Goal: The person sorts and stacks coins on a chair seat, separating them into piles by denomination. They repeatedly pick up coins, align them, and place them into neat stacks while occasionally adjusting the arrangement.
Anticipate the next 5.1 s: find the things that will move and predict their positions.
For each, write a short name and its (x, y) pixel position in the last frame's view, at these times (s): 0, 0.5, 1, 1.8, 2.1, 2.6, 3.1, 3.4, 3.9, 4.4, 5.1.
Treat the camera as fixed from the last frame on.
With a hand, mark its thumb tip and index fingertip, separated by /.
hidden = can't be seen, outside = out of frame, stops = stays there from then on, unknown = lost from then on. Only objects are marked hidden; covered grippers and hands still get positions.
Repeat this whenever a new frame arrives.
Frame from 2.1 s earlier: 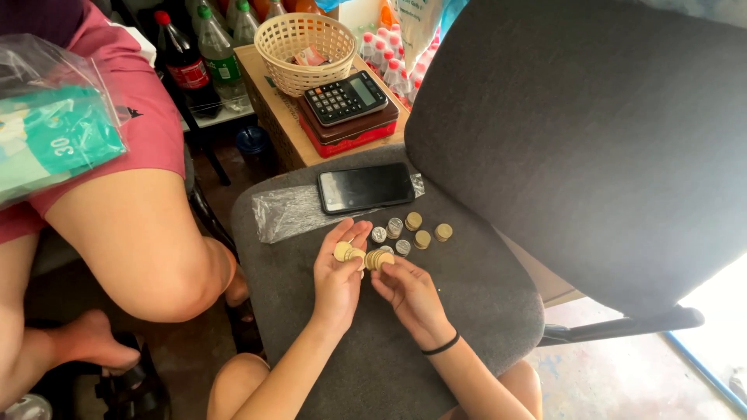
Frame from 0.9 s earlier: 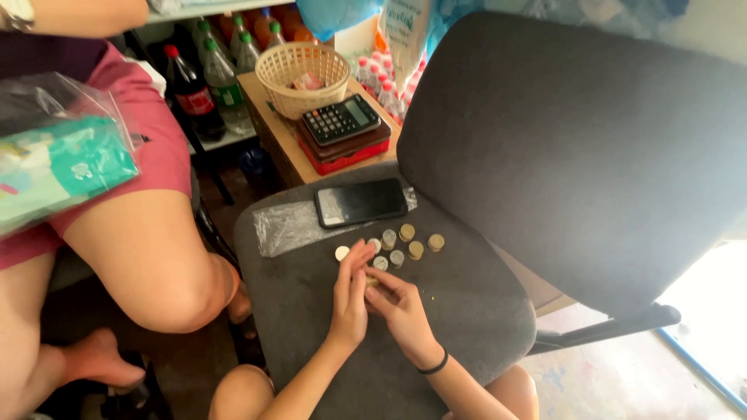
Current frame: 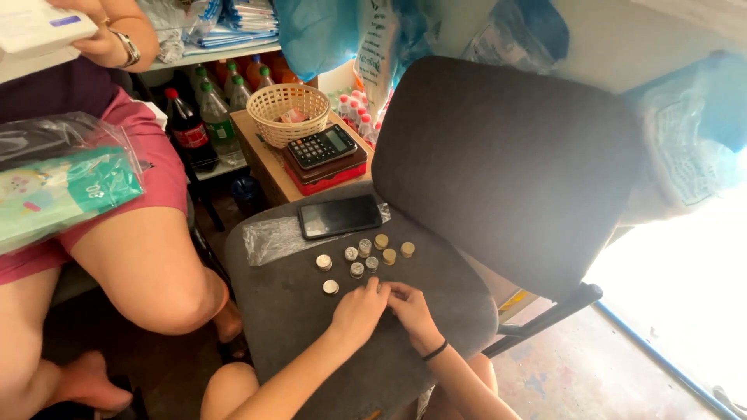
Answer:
stack of gold coins: (407, 249) (406, 248) (405, 247) hidden hidden hidden (435, 273) (428, 272) (383, 261) (375, 275) (372, 279)
left hand: (370, 303)/(380, 291) (406, 231)/(411, 229) (393, 230)/(396, 229) (396, 239)/(403, 241) (396, 234)/(400, 238) (395, 235)/(398, 239) (394, 235)/(401, 237) (403, 231)/(410, 221) (378, 254)/(382, 239) (371, 273)/(378, 257) (371, 279)/(375, 261)
right hand: (381, 296)/(377, 288) (411, 227)/(416, 220) (400, 256)/(401, 240) (419, 277)/(415, 266) (412, 278)/(415, 267) (413, 274)/(416, 269) (432, 258)/(425, 257) (430, 258)/(420, 253) (392, 246)/(364, 242) (392, 256)/(354, 257) (389, 260)/(352, 261)

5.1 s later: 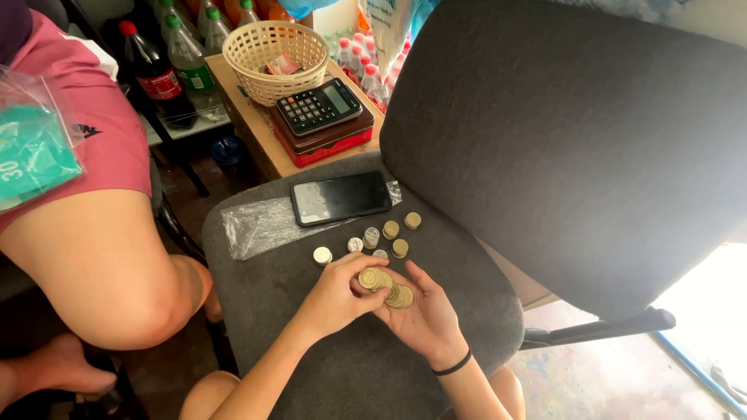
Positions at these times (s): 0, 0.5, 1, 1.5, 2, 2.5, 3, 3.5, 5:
stack of gold coins: (386, 288) (384, 286) (383, 286) (406, 257) (424, 235) hidden hidden hidden hidden
left hand: (385, 289)/(390, 264) (390, 297)/(387, 264) (395, 303)/(387, 267) (368, 273)/(360, 244) (334, 239)/(333, 226) (331, 237)/(333, 228) (339, 242)/(339, 234) stops
right hand: (406, 263)/(361, 264) (406, 262)/(360, 263) (405, 264)/(359, 265) (431, 240)/(428, 233) (427, 245)/(421, 236) (424, 244)/(421, 236) (425, 244)/(421, 240) (426, 240)/(422, 239) (390, 229)/(390, 218)

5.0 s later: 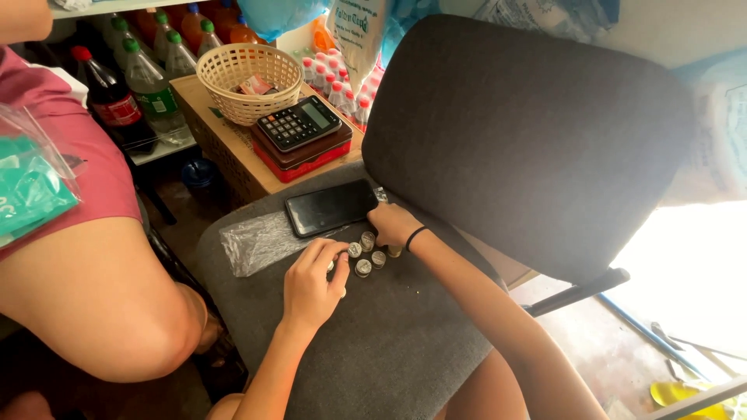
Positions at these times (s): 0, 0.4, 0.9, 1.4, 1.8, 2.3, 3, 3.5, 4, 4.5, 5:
stack of gold coins: hidden (384, 212) (372, 268) (373, 278) (389, 295) (385, 295) (397, 297) (400, 300) (390, 281) (392, 298) (395, 300)
left hand: (344, 255)/(347, 250) (351, 260)/(348, 243) (368, 274)/(368, 254) (372, 279)/(374, 260) (386, 294)/(396, 278) (390, 285)/(393, 272) (394, 290)/(407, 284) (399, 288)/(404, 288) (384, 272)/(391, 273) (383, 281)/(392, 286) (405, 309)/(393, 271)
right hand: (379, 238)/(378, 228) (379, 228)/(372, 216) (375, 268)/(369, 250) (392, 267)/(373, 258) (396, 282)/(385, 272) (391, 289)/(386, 288) (384, 273)/(362, 267) (395, 283)/(385, 275) (400, 282)/(396, 283) (392, 283)/(371, 281) (396, 284)/(384, 284)

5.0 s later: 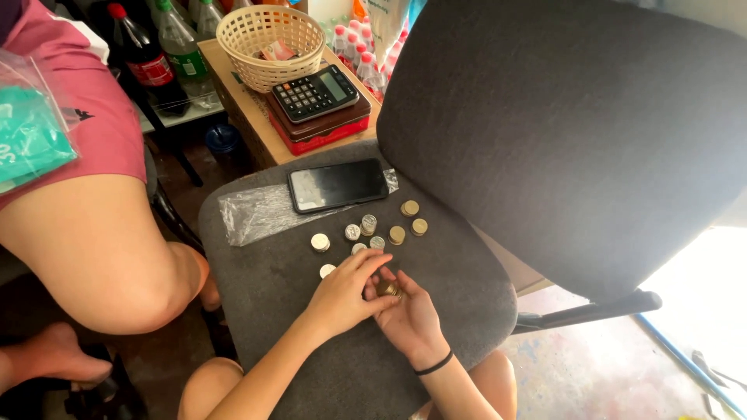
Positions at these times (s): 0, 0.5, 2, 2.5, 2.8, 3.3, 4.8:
stack of gold coins: (391, 289) (391, 289) (384, 287) (383, 286) (382, 286) (380, 286) (387, 213)
left hand: (397, 300)/(393, 258) (403, 304)/(396, 262) (389, 295)/(390, 266) (393, 301)/(384, 264) (391, 297)/(384, 266) (397, 307)/(382, 266) (320, 227)/(320, 219)
right hand: (397, 272)/(383, 271) (393, 273)/(383, 273) (412, 261)/(367, 259) (412, 261)/(363, 259) (412, 261)/(364, 260) (409, 263)/(363, 260) (394, 226)/(388, 214)

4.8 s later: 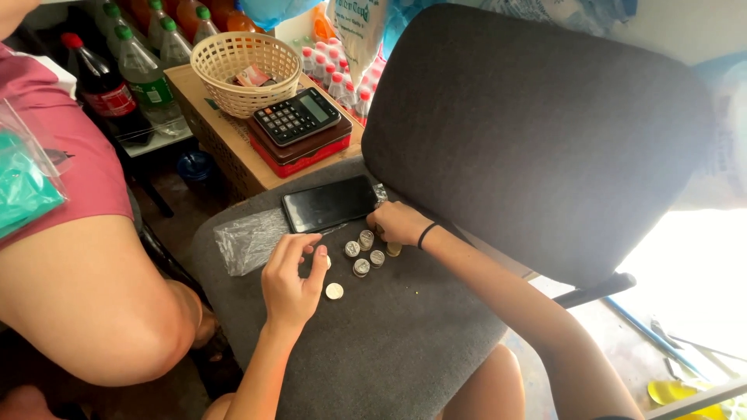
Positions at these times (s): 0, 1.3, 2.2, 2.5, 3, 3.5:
stack of gold coins: (393, 249) (393, 249) (393, 249) (393, 243) (407, 275) hidden
left hand: (321, 248)/(320, 240) (327, 248)/(325, 240) (327, 246)/(327, 241) (330, 247)/(329, 242) (333, 246)/(332, 242) (344, 251)/(346, 247)
right hand: (384, 238)/(376, 228) (399, 226)/(392, 211) (399, 242)/(402, 228) (390, 256)/(397, 239) (408, 285)/(411, 267) (401, 268)/(403, 265)

